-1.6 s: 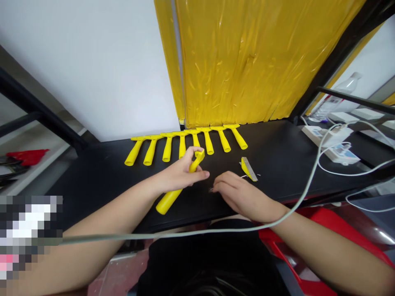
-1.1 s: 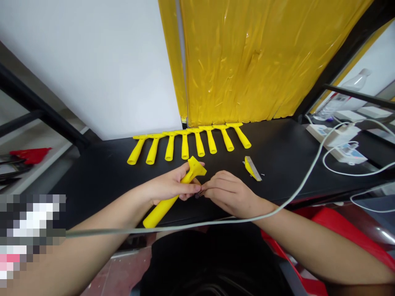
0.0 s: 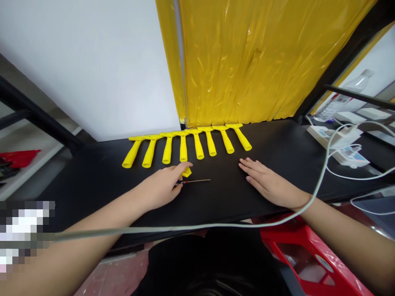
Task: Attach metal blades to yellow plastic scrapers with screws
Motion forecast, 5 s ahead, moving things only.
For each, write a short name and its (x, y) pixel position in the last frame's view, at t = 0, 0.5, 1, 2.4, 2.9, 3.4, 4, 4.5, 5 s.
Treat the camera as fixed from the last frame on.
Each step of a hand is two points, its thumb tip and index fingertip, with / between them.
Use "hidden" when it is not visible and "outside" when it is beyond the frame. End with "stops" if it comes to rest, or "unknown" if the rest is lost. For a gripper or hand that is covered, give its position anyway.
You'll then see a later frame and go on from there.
yellow plastic scraper: (186, 172) (184, 173) (183, 173) (182, 174) (179, 173) (169, 172) (217, 140) (262, 123) (250, 127)
left hand: (182, 183)/(191, 166) (182, 183)/(189, 166) (182, 183)/(189, 166) (182, 183)/(189, 169) (183, 183)/(188, 166) (178, 153)/(188, 135) (216, 136)/(194, 114) (172, 155)/(170, 138) (167, 156)/(168, 148)
right hand: (248, 178)/(237, 166) (264, 161)/(255, 154) (257, 156)/(254, 146) (254, 140)/(249, 134) (259, 135)/(254, 132) (250, 137)/(251, 137) (216, 155)/(218, 145) (259, 132)/(262, 128) (251, 137)/(252, 130)

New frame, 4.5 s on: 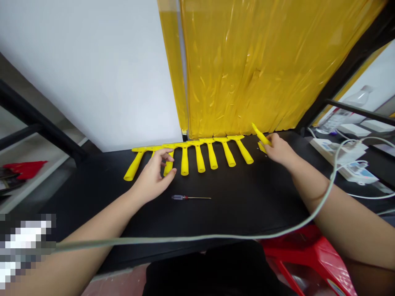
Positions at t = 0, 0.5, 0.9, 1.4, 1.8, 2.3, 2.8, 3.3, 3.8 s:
yellow plastic scraper: (264, 138) (252, 141) (256, 147) stops
yellow plastic scraper: (244, 150) (244, 150) (244, 150) (244, 150) (244, 150) (244, 150) (242, 149) (243, 147) (198, 163)
left hand: (174, 169)/(172, 152) (169, 170)/(171, 162) (170, 172)/(173, 165) (170, 173)/(173, 167) (170, 174)/(174, 167) (170, 173)/(173, 167) (170, 174)/(173, 169) (171, 174)/(174, 169) (191, 188)/(197, 172)
right hand: (262, 145)/(264, 140) (254, 148)/(254, 141) (262, 143)/(261, 138) (275, 159)/(271, 152) (277, 158)/(275, 155) (264, 149)/(267, 149) (242, 155)/(246, 151) (248, 150)/(248, 145) (219, 178)/(217, 175)

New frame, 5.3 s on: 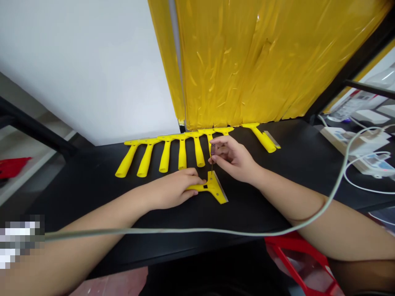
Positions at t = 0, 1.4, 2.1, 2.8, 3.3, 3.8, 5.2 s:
small screwdriver: (212, 159) (213, 164) (213, 162) (216, 162) (214, 162) (214, 162) (220, 164)
right hand: (213, 158)/(210, 145) (214, 162)/(212, 148) (213, 158)/(216, 154) (215, 141)/(213, 151) (216, 142)/(218, 151) (216, 142)/(219, 152) (222, 136)/(214, 152)

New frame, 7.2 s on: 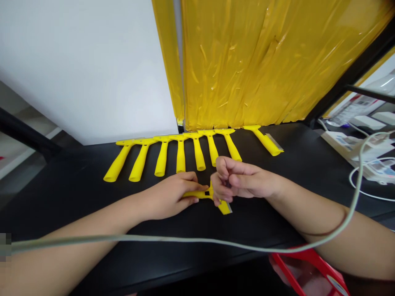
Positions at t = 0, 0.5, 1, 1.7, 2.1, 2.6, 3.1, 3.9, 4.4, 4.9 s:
yellow plastic scraper: (201, 195) (200, 195) (200, 194) (201, 195) (200, 194) (200, 194) (202, 193) (206, 188) (206, 189) (203, 187)
small screwdriver: (226, 185) (225, 192) (231, 184) (231, 181) (235, 181) (225, 186) (226, 191) (232, 201) (243, 181) (242, 161)
metal blade: (228, 206) (228, 205) (229, 207) (229, 207) (229, 207) (228, 204) (229, 204) (230, 201) (231, 201) (230, 196)
left hand: (197, 199)/(207, 200) (198, 199)/(208, 199) (198, 199)/(208, 198) (198, 199)/(208, 196) (198, 198)/(208, 194) (198, 198)/(208, 195) (200, 197)/(207, 196) (202, 195)/(209, 184) (205, 197)/(210, 185) (202, 196)/(206, 181)
right hand: (234, 179)/(229, 186) (229, 170)/(232, 194) (229, 164)/(228, 186) (229, 164)/(226, 188) (228, 160)/(228, 186) (232, 166)/(226, 180) (228, 167)/(230, 187) (235, 171)/(233, 176) (258, 143)/(239, 168) (228, 164)/(234, 167)

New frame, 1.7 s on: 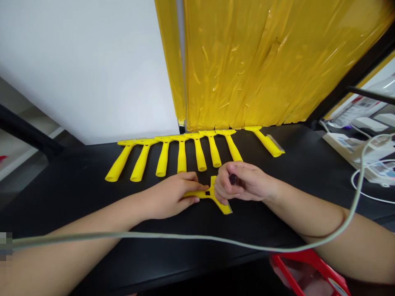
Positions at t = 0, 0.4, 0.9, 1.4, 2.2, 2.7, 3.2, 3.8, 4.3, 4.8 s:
yellow plastic scraper: (201, 195) (200, 194) (201, 194) (202, 194) (207, 188) (207, 189) (203, 187) (205, 189) (207, 186) (198, 190)
small screwdriver: (231, 182) (235, 182) (225, 186) (226, 192) (232, 202) (243, 181) (243, 162) (235, 168) (239, 168) (244, 170)
metal blade: (230, 208) (229, 207) (228, 204) (229, 204) (231, 203) (232, 204) (231, 199) (233, 198) (234, 193) (244, 194)
left hand: (198, 199)/(208, 196) (198, 198)/(209, 195) (199, 198)/(208, 195) (200, 198)/(208, 197) (202, 195)/(209, 184) (205, 197)/(211, 185) (202, 196)/(206, 182) (205, 197)/(209, 185) (202, 194)/(206, 181) (202, 189)/(207, 180)
right hand: (229, 164)/(226, 188) (228, 161)/(229, 186) (232, 167)/(227, 180) (228, 168)/(231, 188) (236, 172)/(234, 176) (259, 144)/(239, 169) (229, 164)/(234, 167) (225, 183)/(229, 174) (233, 180)/(237, 174) (242, 180)/(241, 176)

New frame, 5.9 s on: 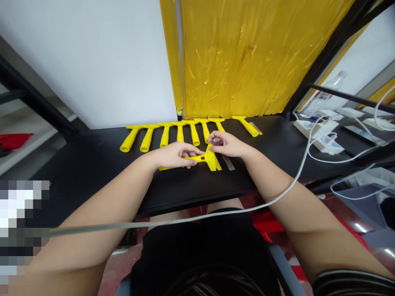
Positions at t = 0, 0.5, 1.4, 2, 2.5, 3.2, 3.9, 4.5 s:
yellow plastic scraper: (195, 159) (196, 159) (189, 153) (195, 152) (189, 151) (182, 158) (209, 159) (233, 147)
small screwdriver: (218, 141) (218, 142) (220, 138) (222, 145) (222, 147) (246, 145) (281, 150) (281, 150)
yellow clamp plate: (217, 164) (217, 164) (217, 164) (217, 164) (217, 164) (217, 164) (217, 164) (243, 148)
left hand: (198, 166)/(205, 156) (198, 166)/(206, 156) (194, 159)/(199, 150) (199, 158)/(204, 148) (192, 157)/(198, 145) (175, 161)/(188, 162) (198, 160)/(212, 164) (224, 150)/(234, 154)
right hand: (210, 151)/(211, 144) (210, 153)/(211, 145) (211, 149)/(214, 138) (210, 157)/(211, 150) (212, 151)/(215, 147) (244, 148)/(241, 144) (239, 171)/(235, 157) (239, 159)/(232, 145)

